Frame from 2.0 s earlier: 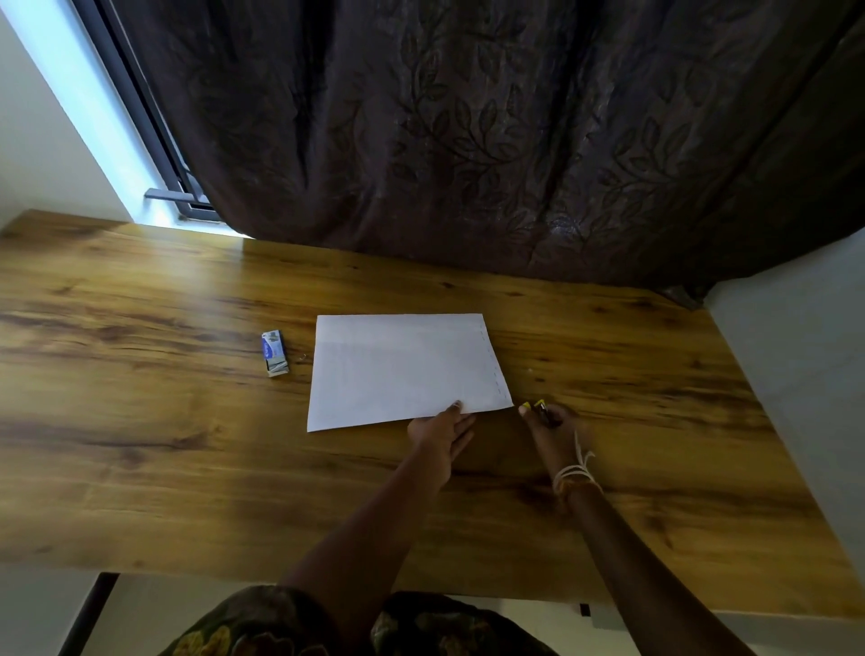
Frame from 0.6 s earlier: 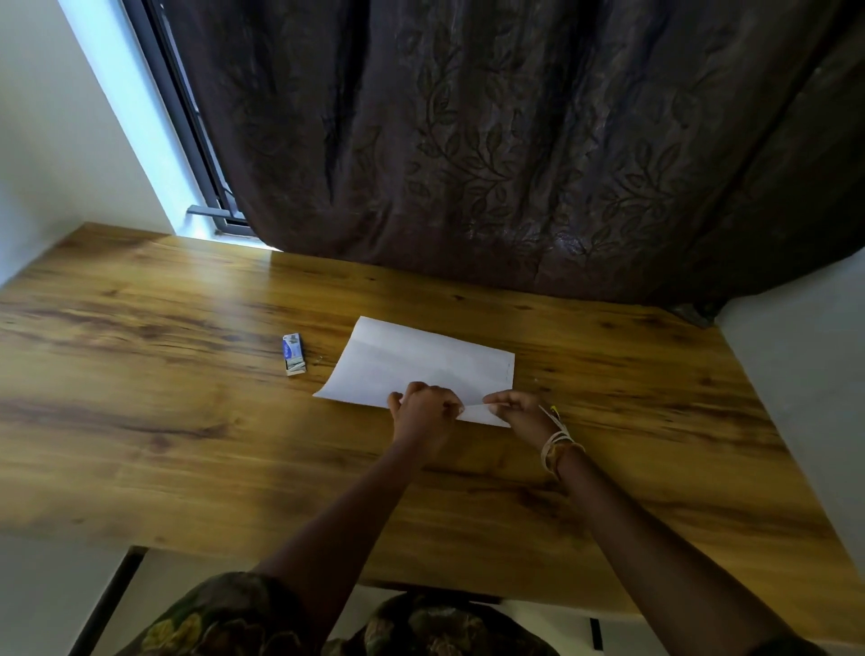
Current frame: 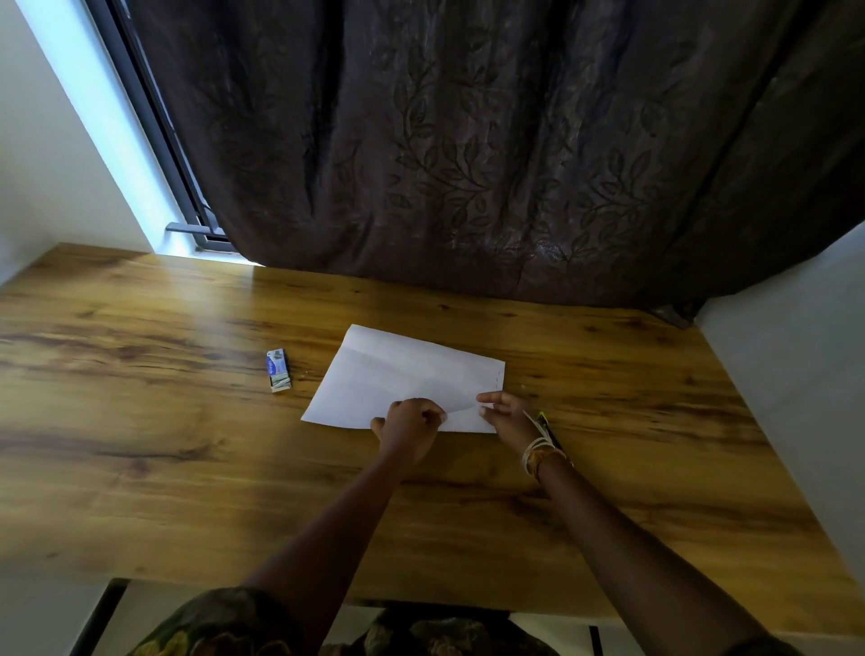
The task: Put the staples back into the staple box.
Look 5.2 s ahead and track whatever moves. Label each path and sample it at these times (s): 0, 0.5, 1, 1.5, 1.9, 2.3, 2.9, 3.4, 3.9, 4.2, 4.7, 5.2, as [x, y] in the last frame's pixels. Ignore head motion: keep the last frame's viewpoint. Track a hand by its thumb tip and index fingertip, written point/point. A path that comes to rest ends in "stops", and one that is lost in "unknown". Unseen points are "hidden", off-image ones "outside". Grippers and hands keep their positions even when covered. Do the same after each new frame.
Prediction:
left hand: [437, 409]/[443, 414] [442, 433]/[447, 425] [439, 439]/[443, 412] [389, 447]/[384, 415] [271, 423]/[280, 418] [244, 382]/[251, 373] [257, 372]/[282, 346] stops
right hand: [481, 410]/[475, 398] [495, 434]/[485, 431] [494, 440]/[482, 422] [440, 451]/[431, 434] [331, 404]/[330, 394] [274, 389]/[295, 376] [279, 382]/[281, 375] [286, 381]/[284, 376] [289, 377]/[285, 372] [287, 376]/[285, 372] [282, 381]/[283, 378] [277, 387]/[281, 381]

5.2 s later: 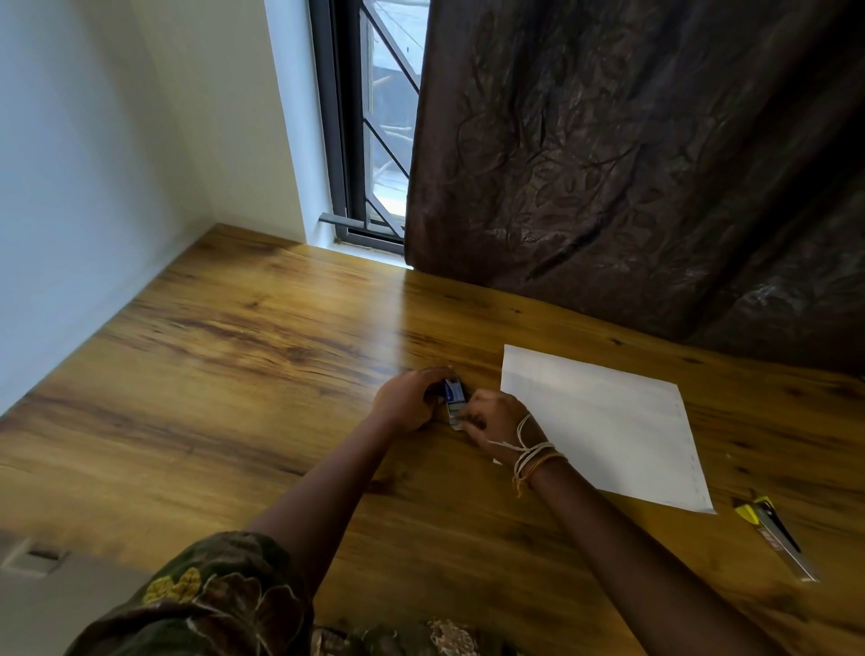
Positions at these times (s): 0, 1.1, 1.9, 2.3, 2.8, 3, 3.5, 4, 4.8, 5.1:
left hand: [433, 396]/[452, 365] [444, 369]/[441, 380] [441, 377]/[439, 371] stops
right hand: [458, 420]/[458, 411] [459, 380]/[452, 371] [460, 402]/[460, 397] [457, 405]/[455, 399] [456, 403]/[456, 399] [455, 403]/[455, 397] [456, 405]/[455, 400] [461, 421]/[460, 409] [460, 410]/[462, 405] [459, 416]/[465, 414]

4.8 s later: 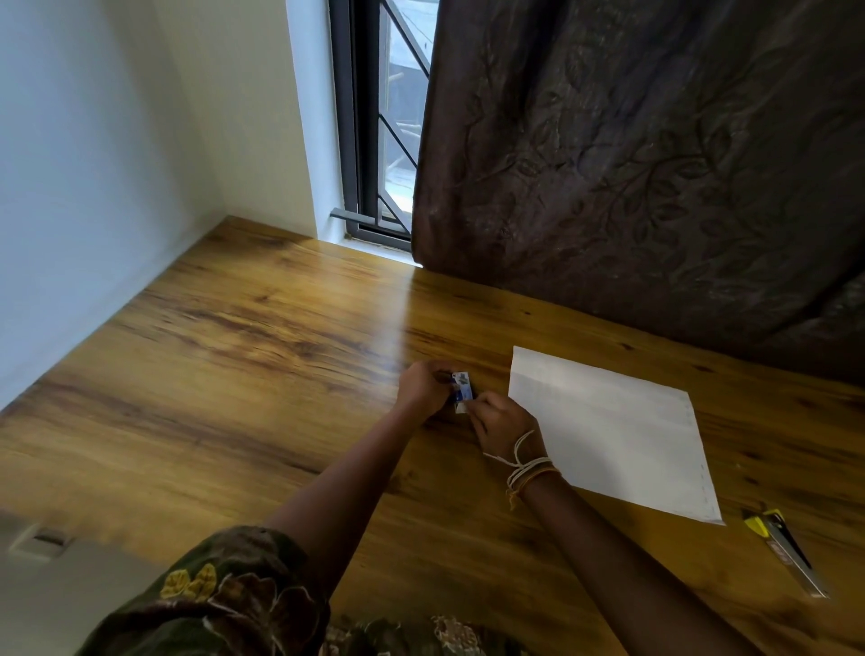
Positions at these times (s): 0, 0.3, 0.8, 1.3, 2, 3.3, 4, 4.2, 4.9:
small strip of metal staples: hidden hidden hidden hidden hidden hidden [445, 418] [482, 402] [471, 376]
left hand: [447, 382]/[450, 367] [445, 381]/[450, 369] [444, 383]/[449, 368] [446, 383]/[450, 371] [446, 385]/[452, 372] [452, 387]/[453, 375] [450, 385]/[453, 376] [453, 383]/[453, 374] [472, 375]/[458, 390]
right hand: [468, 411]/[470, 405] [467, 416]/[473, 415] [467, 414]/[468, 403] [465, 410]/[468, 407] [469, 420]/[471, 413] [472, 434]/[473, 431] [441, 416]/[454, 420] [478, 407]/[484, 407] [471, 382]/[475, 375]

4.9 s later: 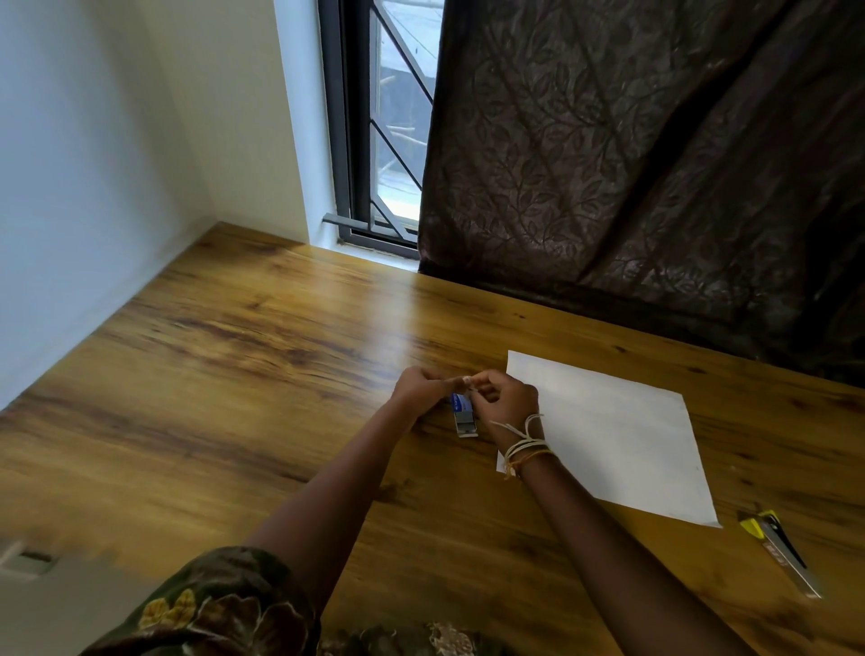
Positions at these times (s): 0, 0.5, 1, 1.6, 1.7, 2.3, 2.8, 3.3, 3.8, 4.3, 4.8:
yellow and black metal stapler: [780, 551] [780, 551] [780, 551] [780, 551] [780, 551] [780, 551] [780, 551] [780, 551] [780, 551] [780, 551] [771, 535]
left hand: [467, 381]/[454, 395] [463, 382]/[453, 395] [455, 394]/[453, 376] [453, 395]/[451, 378] [454, 396]/[450, 378] [454, 397]/[450, 382] [455, 398]/[451, 382] [453, 393]/[451, 379] [452, 395]/[452, 375] [506, 464]/[498, 439] [561, 509]/[562, 482]
right hand: [466, 388]/[470, 380] [470, 397]/[471, 394] [465, 425]/[469, 421] [463, 428]/[467, 422] [464, 426]/[468, 420] [471, 442]/[472, 432] [470, 431]/[471, 426] [469, 416]/[471, 416] [469, 409]/[475, 396] [617, 456]/[616, 442] [740, 556]/[788, 535]

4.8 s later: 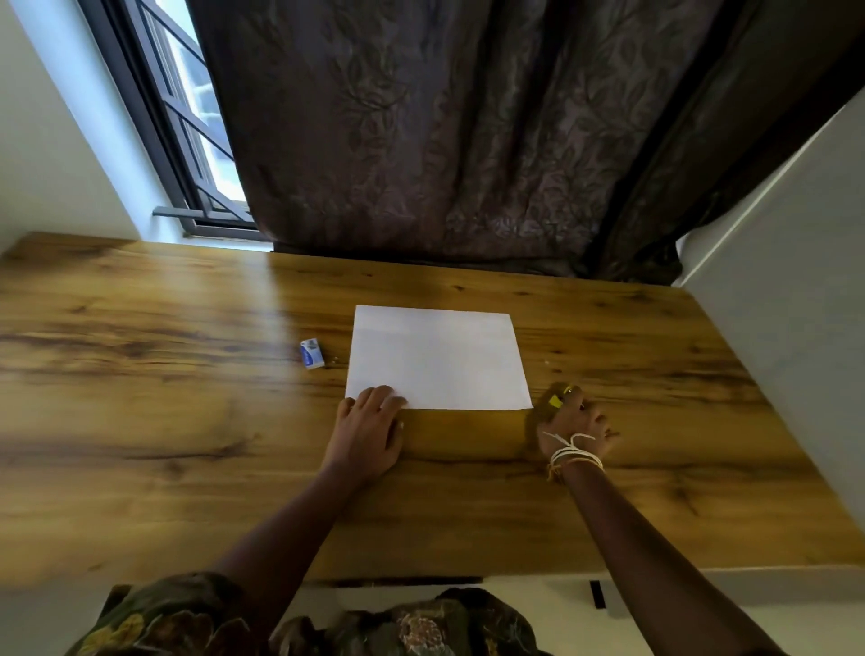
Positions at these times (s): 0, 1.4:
yellow and black metal stapler: [565, 403] [325, 309]
left hand: [400, 424]/[402, 403] [307, 353]/[301, 327]
right hand: [547, 426]/[578, 400] [325, 316]/[330, 319]

